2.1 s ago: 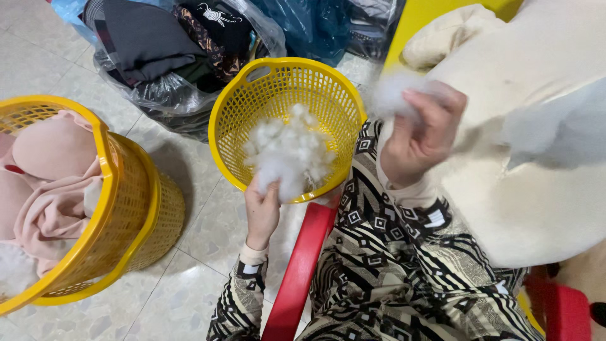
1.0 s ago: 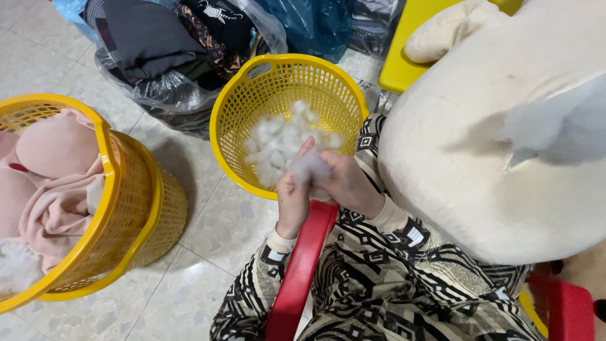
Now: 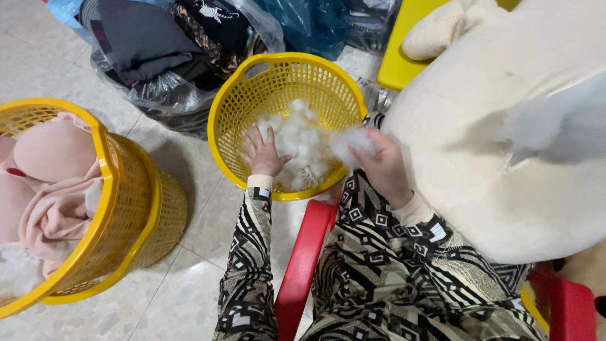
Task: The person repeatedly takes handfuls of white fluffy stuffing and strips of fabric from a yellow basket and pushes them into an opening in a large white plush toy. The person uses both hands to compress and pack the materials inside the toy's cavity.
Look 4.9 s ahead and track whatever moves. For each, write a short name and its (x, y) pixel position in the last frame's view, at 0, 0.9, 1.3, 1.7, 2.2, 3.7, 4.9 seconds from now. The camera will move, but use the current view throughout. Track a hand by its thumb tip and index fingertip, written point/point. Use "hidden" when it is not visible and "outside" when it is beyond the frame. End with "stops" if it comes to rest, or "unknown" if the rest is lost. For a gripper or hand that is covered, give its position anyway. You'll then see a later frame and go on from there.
small white stuffing clump: (352, 145) (334, 173) (312, 195) (257, 169) hidden hidden hidden
fluffy white stuffing clump: hidden hidden hidden hidden hidden (523, 184) (315, 144)
left hand: (292, 160)/(268, 127) (331, 171)/(331, 160) (299, 193)/(300, 182) (256, 180)/(240, 162) (307, 168)/(295, 137) (501, 174)/(557, 138) (305, 155)/(305, 133)
right hand: (353, 149)/(353, 135) (337, 163)/(333, 158) (371, 108)/(368, 96) (332, 157)/(331, 116) (365, 227)/(354, 189) (533, 192)/(532, 175) (388, 211)/(421, 141)

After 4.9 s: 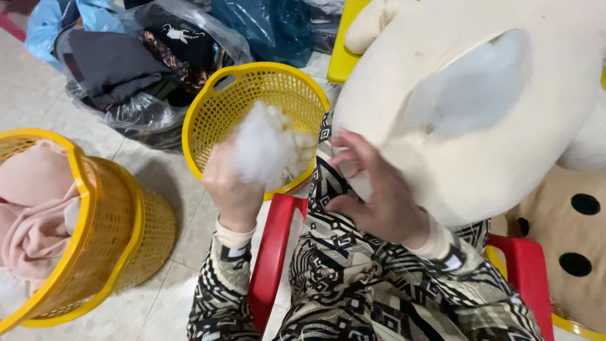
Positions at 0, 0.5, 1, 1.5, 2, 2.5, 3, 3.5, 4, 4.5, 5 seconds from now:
fluffy white stuffing clump: (260, 147) (261, 130) (240, 140) (211, 160) (175, 160) (249, 141) (295, 119) (293, 125) (286, 134) (226, 164) (182, 163)
left hand: (253, 158)/(249, 137) (207, 148)/(210, 112) (255, 151)/(251, 137) (224, 163)/(229, 155) (191, 157)/(188, 147) (216, 143)/(228, 126) (176, 153)/(171, 152) (254, 147)/(220, 119) (278, 145)/(277, 131) (220, 169)/(220, 165) (182, 177)/(164, 165)
right hand: (327, 200)/(345, 131) (291, 131)/(288, 105) (266, 163)/(258, 141) (285, 105)/(276, 94) (289, 135)/(268, 81) (247, 167)/(246, 127) (288, 137)/(294, 122) (286, 141)/(295, 111) (279, 152)/(277, 125) (311, 94)/(310, 88) (287, 143)/(277, 88)

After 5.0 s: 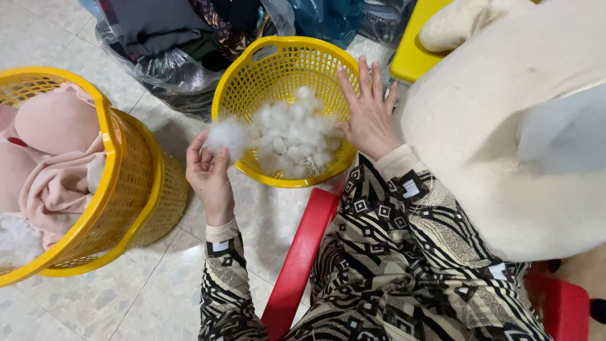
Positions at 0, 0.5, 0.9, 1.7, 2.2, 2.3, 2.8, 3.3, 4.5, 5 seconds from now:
fluffy white stuffing clump: hidden hidden hidden outside (522, 185) (471, 164) (361, 158) (223, 134) hidden hidden
left hand: (226, 151)/(209, 135) (289, 127)/(269, 95) (335, 123)/(306, 78) (524, 194)/(534, 83) (442, 177)/(436, 96) (405, 177)/(411, 105) (352, 174)/(348, 143) (230, 143)/(225, 134) (331, 144)/(314, 101) (502, 169)/(523, 80)
right hand: (337, 132)/(342, 71) (344, 145)/(349, 88) (365, 174)/(368, 128) outside (522, 192)/(541, 170) (474, 181)/(495, 151) (372, 164)/(376, 134) (369, 105)/(369, 86) (344, 144)/(346, 101) (551, 118)/outside

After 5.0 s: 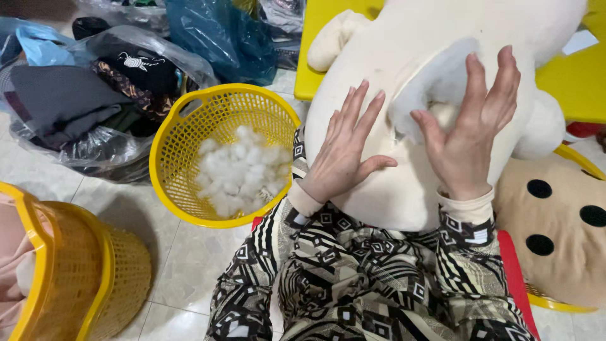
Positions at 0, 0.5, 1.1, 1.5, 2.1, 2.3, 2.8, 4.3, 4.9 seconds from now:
large white stuffing wad: (426, 87) (429, 83) (424, 109) (409, 150) (316, 188) (271, 181) (222, 152) (134, 204) (226, 183)
left hand: (393, 167)/(375, 91) (415, 149)/(382, 82) (387, 118)/(410, 99) (382, 173)/(395, 154) (326, 207)/(304, 182) (291, 207)/(245, 172) (218, 169)/(207, 151) (138, 192)/(122, 186) (209, 181)/(217, 163)
right hand: (413, 114)/(468, 58) (453, 87)/(457, 83) (443, 124)/(437, 110) (426, 178)/(421, 167) (344, 195)/(347, 182) (301, 173)/(297, 157) (255, 176)/(247, 163) (265, 125)/(251, 81) (230, 182)/(226, 160)

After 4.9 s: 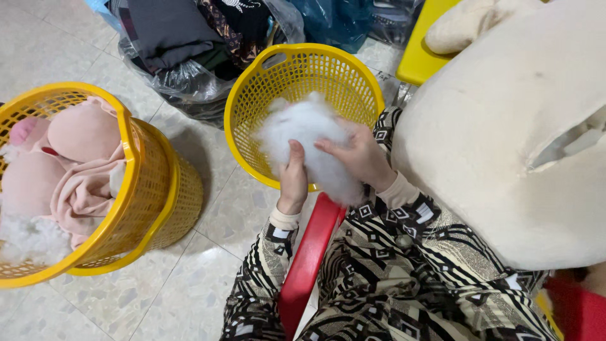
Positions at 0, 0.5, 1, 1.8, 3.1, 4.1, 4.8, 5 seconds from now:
large white stuffing wad: (308, 147) (346, 151) (414, 131) (364, 165) (364, 166) (290, 167) (257, 163) (268, 153)
left hand: (293, 141)/(300, 124) (225, 137)/(249, 94) (300, 122)/(265, 80) (351, 141)/(349, 109) (312, 126)/(291, 96) (287, 162)/(289, 155) (258, 157)/(247, 142) (267, 146)/(260, 133)
right hand: (317, 148)/(317, 124) (360, 143)/(361, 129) (418, 123)/(419, 108) (368, 159)/(367, 138) (370, 156)/(366, 142) (391, 122)/(382, 119) (343, 127)/(349, 69) (316, 150)/(321, 94)

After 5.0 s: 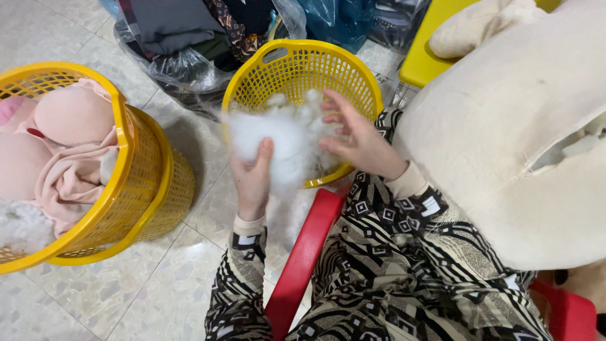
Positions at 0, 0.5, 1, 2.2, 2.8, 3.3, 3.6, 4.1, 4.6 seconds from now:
large white stuffing wad: (272, 147) (312, 158) (337, 158) (335, 144) (283, 131) (305, 145) (311, 158) (258, 135) (306, 139)
left hand: (271, 140)/(264, 126) (280, 134)/(285, 108) (303, 133)/(310, 132) (337, 137)/(337, 133) (285, 127)/(281, 119) (301, 135)/(294, 115) (312, 145)/(313, 134) (247, 122)/(252, 117) (284, 130)/(290, 116)
right hand: (320, 146)/(328, 90) (324, 160)/(316, 148) (339, 142)/(337, 134) (346, 144)/(348, 133) (378, 110)/(381, 100) (344, 136)/(347, 101) (332, 149)/(329, 134) (384, 102)/(384, 98) (309, 147)/(318, 107)

